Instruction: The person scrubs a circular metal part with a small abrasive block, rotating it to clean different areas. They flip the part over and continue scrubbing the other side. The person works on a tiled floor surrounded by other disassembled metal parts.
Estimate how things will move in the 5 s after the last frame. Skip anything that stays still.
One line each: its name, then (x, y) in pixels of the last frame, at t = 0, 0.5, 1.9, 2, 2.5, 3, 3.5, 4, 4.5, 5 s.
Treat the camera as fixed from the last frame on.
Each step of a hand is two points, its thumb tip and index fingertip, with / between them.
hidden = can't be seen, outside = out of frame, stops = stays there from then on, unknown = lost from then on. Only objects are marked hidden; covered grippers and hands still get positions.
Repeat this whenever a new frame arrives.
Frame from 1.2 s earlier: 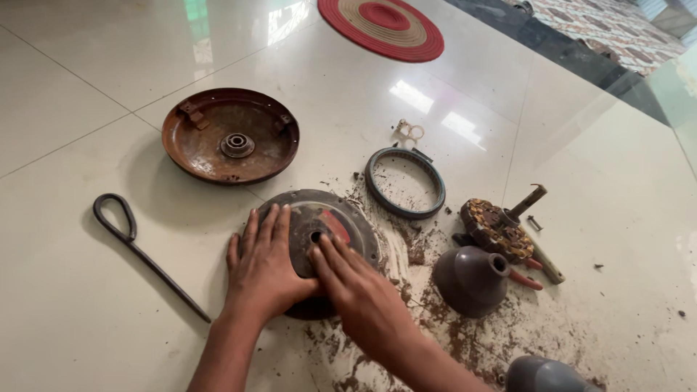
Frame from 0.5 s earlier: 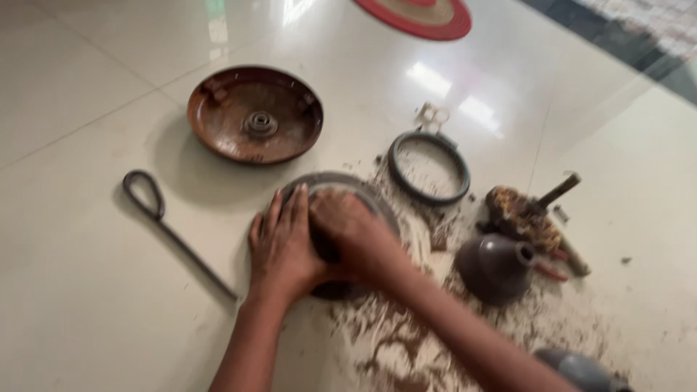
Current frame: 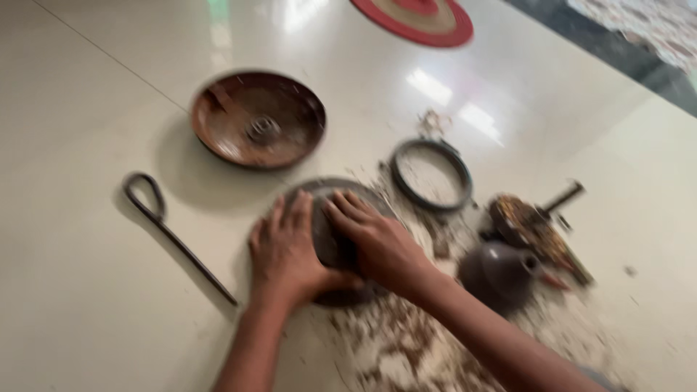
small abrasive block: hidden (342, 191) (349, 184) (350, 184) (344, 189) (339, 195) (332, 201) (354, 188) (350, 204) hidden
right hand: (361, 223)/(332, 193) (354, 225)/(335, 188) (345, 222)/(330, 185) (356, 227)/(340, 183) (354, 214)/(349, 185) (353, 221)/(326, 184) (349, 223)/(326, 187) (374, 224)/(356, 188) (368, 226)/(342, 186) (360, 226)/(339, 191)

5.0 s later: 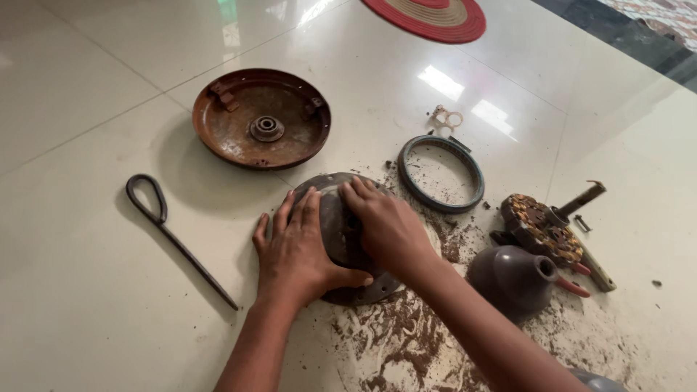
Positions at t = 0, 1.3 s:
left hand: (368, 289)/(310, 189) (379, 277)/(311, 181)
right hand: (367, 226)/(346, 190) (377, 261)/(346, 223)

